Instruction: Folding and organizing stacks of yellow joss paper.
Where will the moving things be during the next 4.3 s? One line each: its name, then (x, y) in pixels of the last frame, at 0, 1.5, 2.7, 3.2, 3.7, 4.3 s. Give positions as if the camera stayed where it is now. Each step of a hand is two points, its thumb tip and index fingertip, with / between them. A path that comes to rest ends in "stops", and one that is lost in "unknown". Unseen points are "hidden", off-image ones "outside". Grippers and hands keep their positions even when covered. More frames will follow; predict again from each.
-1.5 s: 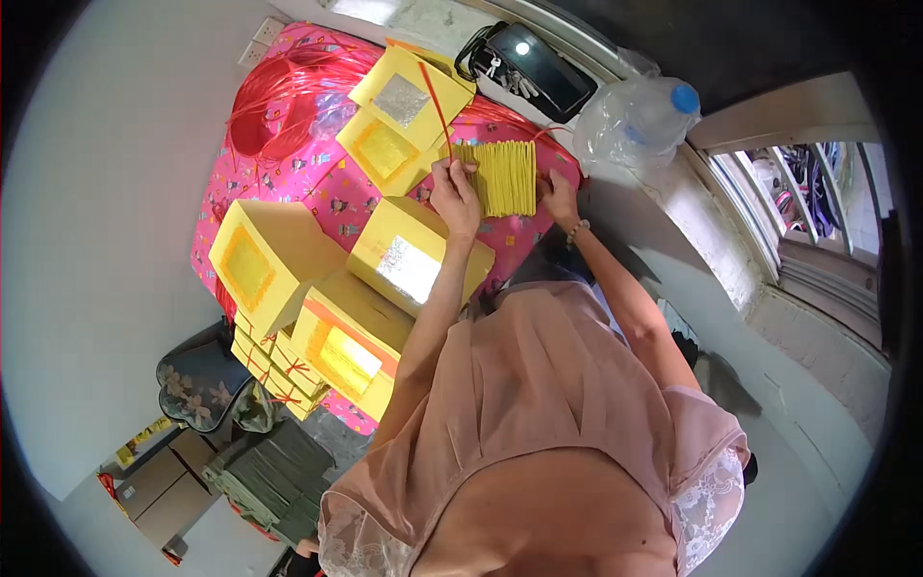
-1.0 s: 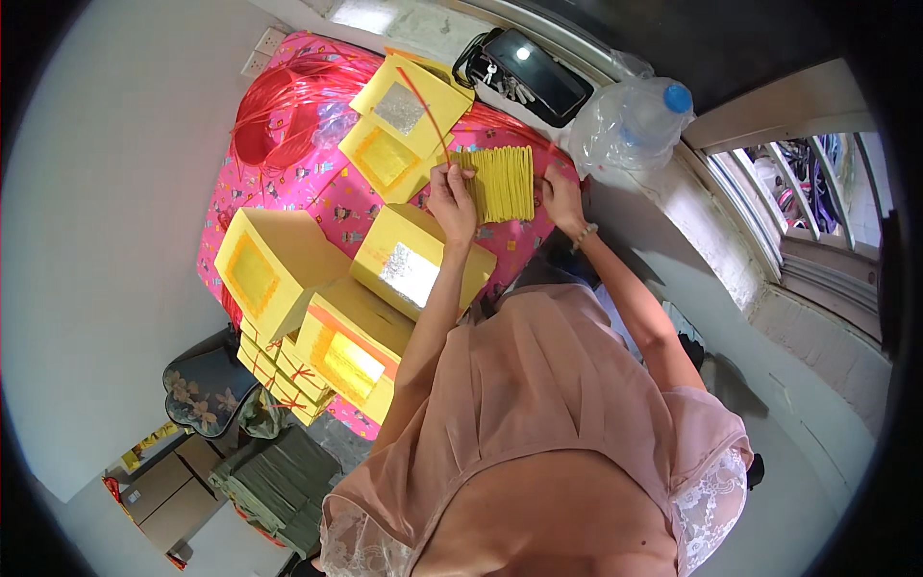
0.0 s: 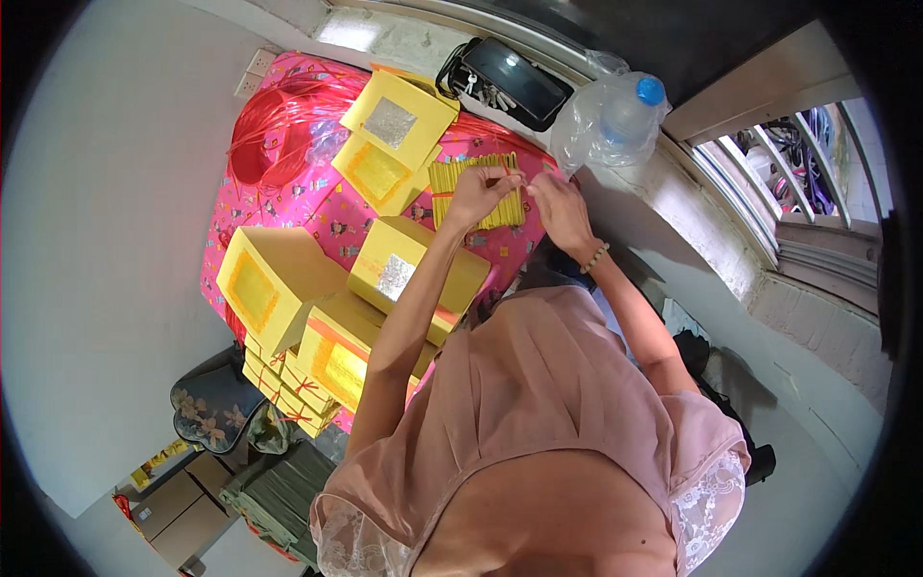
left hand: (516, 177)/(517, 185) (505, 186)/(508, 182) (512, 180)/(509, 177) (521, 185)/(517, 186) (522, 194)/(520, 191) (506, 203)/(520, 189)
right hand: (532, 191)/(531, 183) (536, 183)/(537, 181) (543, 187)/(543, 185) (534, 182)/(538, 177) (525, 216)/(526, 219) (518, 188)/(512, 183)

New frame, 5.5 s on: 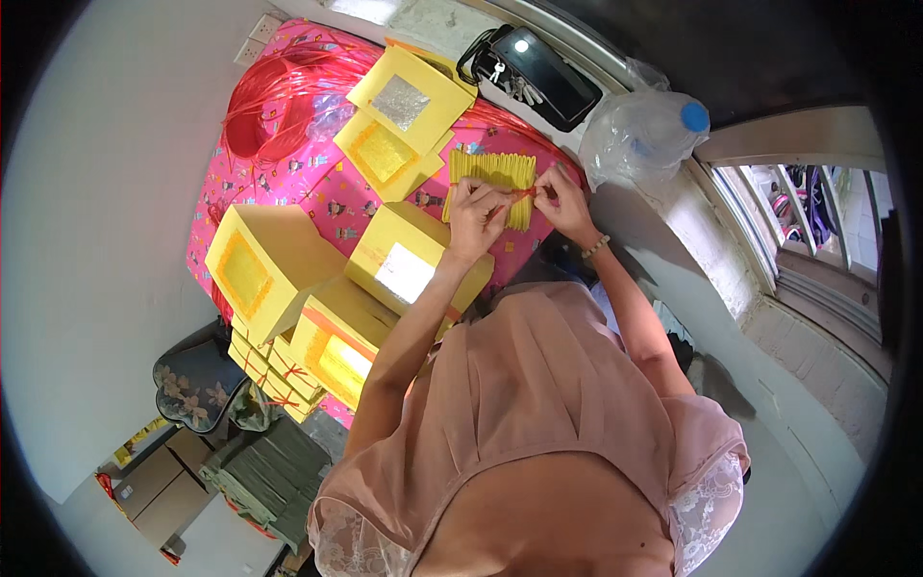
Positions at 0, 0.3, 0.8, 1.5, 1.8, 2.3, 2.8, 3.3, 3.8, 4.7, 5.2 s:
bundle of folded yellow joss paper: (492, 186) (496, 191) (498, 192) (501, 195) (495, 196) (495, 190) (495, 188) (489, 185) (491, 182) (489, 186) (476, 170)
red ribbon tie: (525, 192) (518, 192) (515, 190) (517, 192) (513, 197) (507, 192) (506, 185) (496, 180) (501, 182) (491, 184) (496, 170)
left hand: (505, 207)/(511, 198) (477, 182)/(468, 162) (501, 164)/(493, 149) (498, 161)/(493, 150) (494, 164)/(467, 133) (478, 171)/(467, 151) (448, 159)/(469, 161) (471, 180)/(446, 188) (473, 169)/(443, 148) (467, 179)/(441, 179) (441, 165)/(423, 165)
right hand: (540, 195)/(543, 186) (542, 178)/(543, 168) (512, 160)/(507, 154) (512, 164)/(507, 157) (511, 169)/(509, 148) (515, 176)/(527, 159) (545, 169)/(532, 167) (523, 162)/(523, 169) (490, 191)/(526, 146) (499, 175)/(504, 150) (502, 145)/(502, 124)

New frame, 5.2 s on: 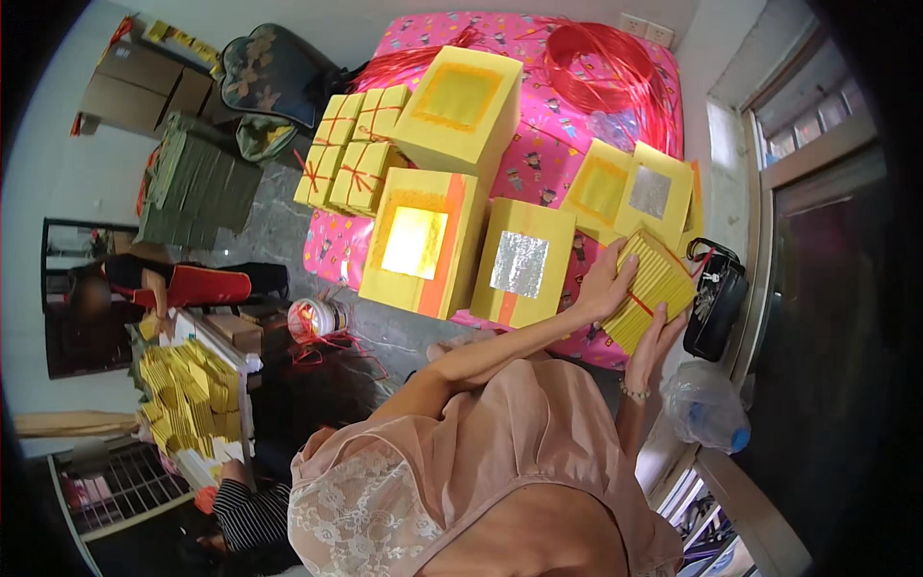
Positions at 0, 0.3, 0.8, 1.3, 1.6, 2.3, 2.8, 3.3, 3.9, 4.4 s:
bundle of folded yellow joss paper: (645, 291) (654, 267) (623, 296) (629, 299) (628, 298) (529, 209) (315, 174) (325, 104) (326, 110) (331, 113)
red ribbon tie: (640, 303) (661, 248) (632, 299) (635, 301) (635, 301) (542, 224) (310, 159) (317, 86) (328, 99) (332, 103)
left hand: (634, 258)/(619, 237) (619, 270)/(613, 228) (614, 291)/(599, 259) (633, 300)/(613, 251) (627, 298)/(600, 261) (477, 232)/(497, 185) (271, 232)/(295, 195) (295, 135)/(315, 117) (306, 138)/(322, 126) (331, 136)/(340, 132)
right hand: (665, 303)/(674, 293) (667, 315)/(683, 297) (651, 322)/(663, 308) (641, 305)/(665, 291) (647, 319)/(661, 308) (506, 276)/(580, 194) (404, 256)/(400, 203) (499, 259)/(512, 224) (473, 273)/(485, 244) (480, 284)/(496, 260)

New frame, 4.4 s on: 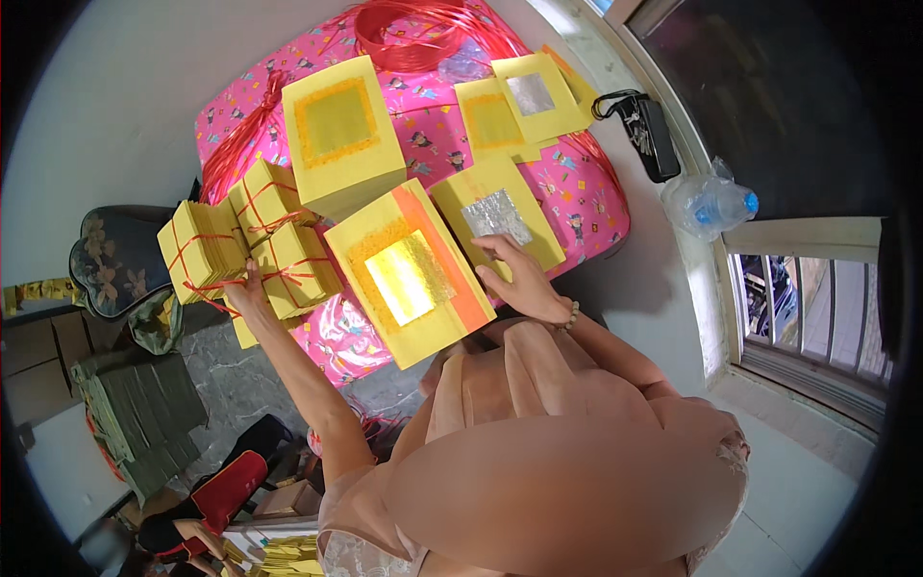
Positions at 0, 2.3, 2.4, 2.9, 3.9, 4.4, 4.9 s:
sheaf of yellow joss paper with silver foil: (535, 95) (526, 165) (524, 168) (482, 186) (484, 191) (488, 191) (494, 181)
orange-striped silver foil joss paper sheets: (573, 84) (573, 84) (573, 84) (573, 84) (534, 89) (533, 91) (577, 45)
left hand: (222, 267)/(226, 258) (506, 155)/(500, 141) (514, 159)/(504, 142) (489, 172)/(487, 155) (488, 190)/(490, 178) (489, 193)/(489, 180) (506, 189)/(498, 176)
right hand: (484, 270)/(479, 240) (568, 209)/(572, 181) (567, 211)/(570, 182) (579, 152)/(572, 146) (550, 127)/(555, 119) (553, 113)/(555, 103) (606, 69)/(606, 62)

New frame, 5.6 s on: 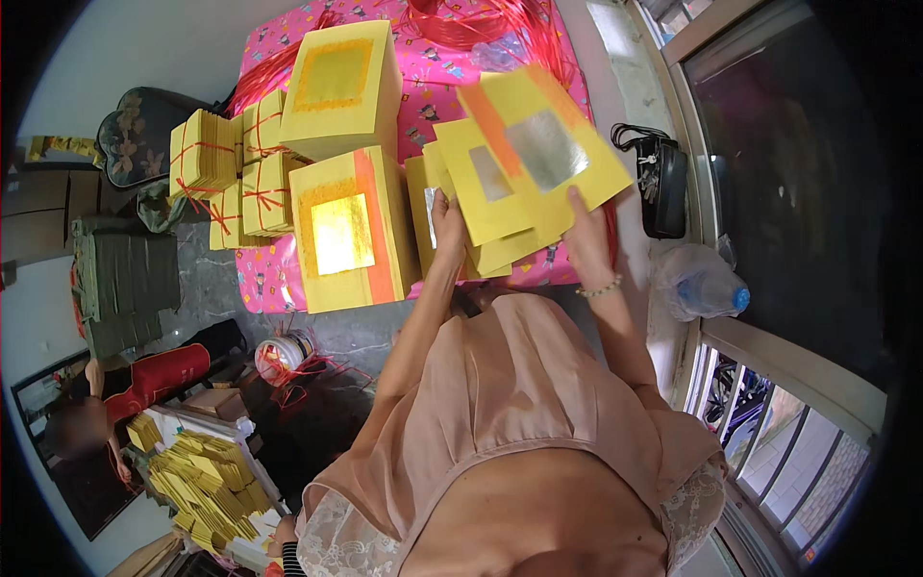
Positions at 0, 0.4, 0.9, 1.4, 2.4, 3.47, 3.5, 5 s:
sheaf of yellow joss paper with silver foil: (487, 180) (460, 202) (456, 210) (468, 208) (473, 180) stops
orange-striped silver foil joss paper sheets: (545, 149) (515, 190) (498, 192) (486, 189) (473, 200) (469, 204) (469, 203) (458, 165)
left hand: (457, 194)/(455, 182) (439, 197)/(445, 193) (433, 190)/(443, 194) (467, 198)/(456, 173) (460, 214)/(432, 198) (445, 213)/(429, 198) (446, 212)/(430, 198) (483, 205)/(476, 206)
right hand: (572, 190)/(565, 180) (529, 230)/(524, 237) (525, 223)/(515, 228) (538, 186)/(558, 164) (490, 213)/(497, 180) (488, 204)/(502, 176) (488, 203)/(503, 175) (492, 201)/(499, 162)

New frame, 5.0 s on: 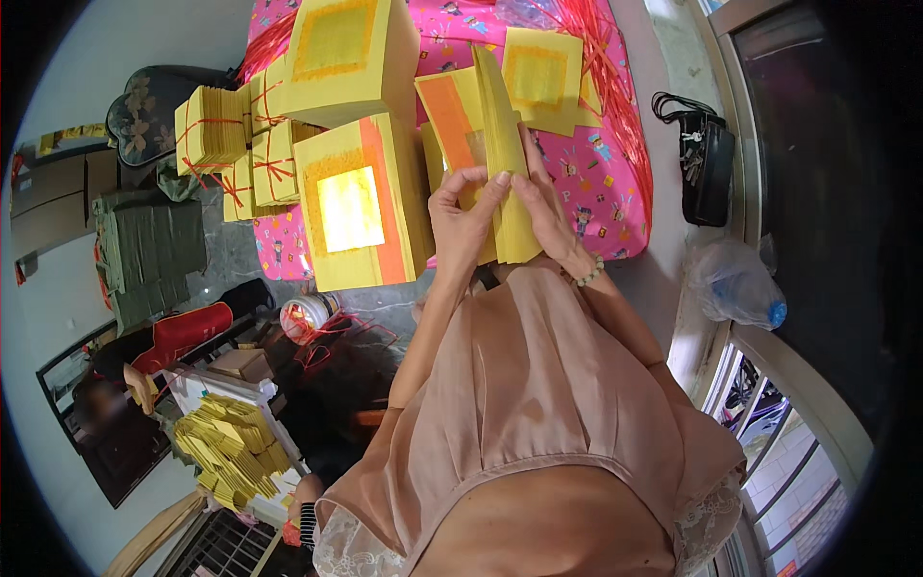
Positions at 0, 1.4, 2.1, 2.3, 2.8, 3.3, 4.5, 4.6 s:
sheaf of yellow joss paper with silver foil: (499, 151) (525, 152) (528, 150) (530, 149) (536, 146) (542, 145) stops
orange-striped silver foil joss paper sheets: (467, 141) (479, 141) (483, 139) (484, 139) (487, 137) stops
left hand: (505, 178)/(498, 178) (521, 163)/(504, 159) (526, 163)/(504, 155) (530, 161)/(506, 152) (537, 164)/(497, 145) stops
right hand: (515, 175)/(526, 128) (547, 157)/(509, 151) (551, 156)/(510, 152) (548, 159)/(511, 149) (539, 169)/(511, 163) (548, 166)/(518, 160) stops

